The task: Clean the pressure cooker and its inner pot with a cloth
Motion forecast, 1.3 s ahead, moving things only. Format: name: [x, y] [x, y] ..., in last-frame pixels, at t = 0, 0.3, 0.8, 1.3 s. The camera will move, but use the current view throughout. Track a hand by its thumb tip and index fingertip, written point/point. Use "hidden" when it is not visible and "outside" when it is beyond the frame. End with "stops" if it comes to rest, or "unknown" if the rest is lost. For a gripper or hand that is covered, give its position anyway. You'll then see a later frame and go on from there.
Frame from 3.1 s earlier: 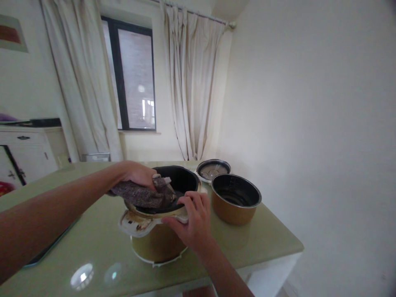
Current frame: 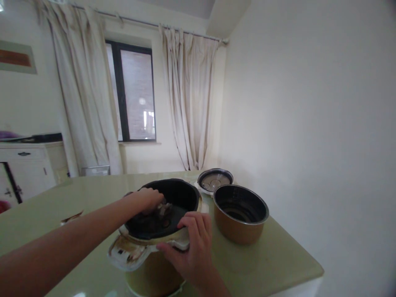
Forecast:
gray-purple cleaning cloth: [155, 217] [151, 222] [167, 223] [161, 217]
left hand: [148, 209]/[160, 205] [154, 232]/[162, 234] [182, 220]/[188, 218] [155, 212]/[163, 214]

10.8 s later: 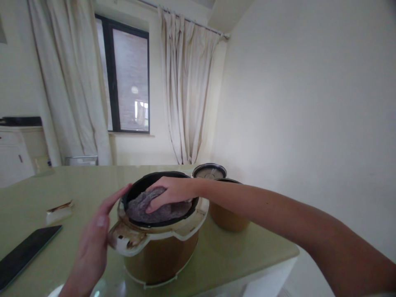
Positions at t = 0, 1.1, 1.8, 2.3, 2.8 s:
gray-purple cleaning cloth: [155, 209] [183, 195] [161, 188] [172, 207] hidden
right hand: [145, 214]/[144, 208] [193, 199]/[187, 197] [166, 183]/[161, 179] [152, 212]/[157, 210] unknown

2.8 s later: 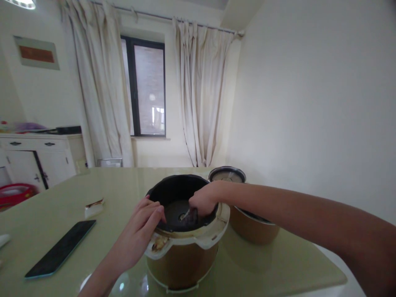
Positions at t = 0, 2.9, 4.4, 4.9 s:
gray-purple cleaning cloth: hidden [187, 219] [192, 208] [182, 200]

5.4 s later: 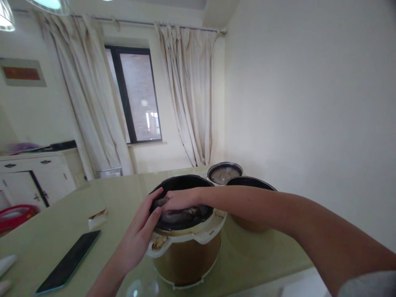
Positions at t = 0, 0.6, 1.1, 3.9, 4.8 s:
gray-purple cleaning cloth: [178, 215] [168, 216] hidden hidden [190, 204]
left hand: [158, 205]/[161, 190] [155, 203]/[159, 190] [164, 208]/[167, 224] [167, 207]/[167, 228] [167, 210]/[164, 230]
right hand: [161, 213]/[162, 216] [154, 216]/[156, 209] unknown

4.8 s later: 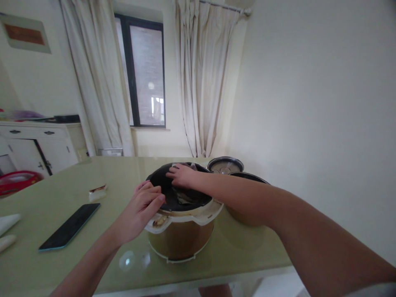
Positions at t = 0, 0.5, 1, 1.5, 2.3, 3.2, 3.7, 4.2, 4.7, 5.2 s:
gray-purple cleaning cloth: [187, 192] [183, 198] [179, 205] [180, 206] hidden [188, 200] [175, 197] [156, 209] [212, 187] [168, 186]
left hand: [166, 195]/[162, 213] [162, 196]/[163, 212] [159, 197]/[161, 205] [161, 196]/[162, 206] [164, 196]/[162, 211] [161, 195]/[164, 208] [156, 189]/[157, 169] [140, 182]/[154, 170] [149, 198]/[147, 174] [146, 200]/[143, 176]

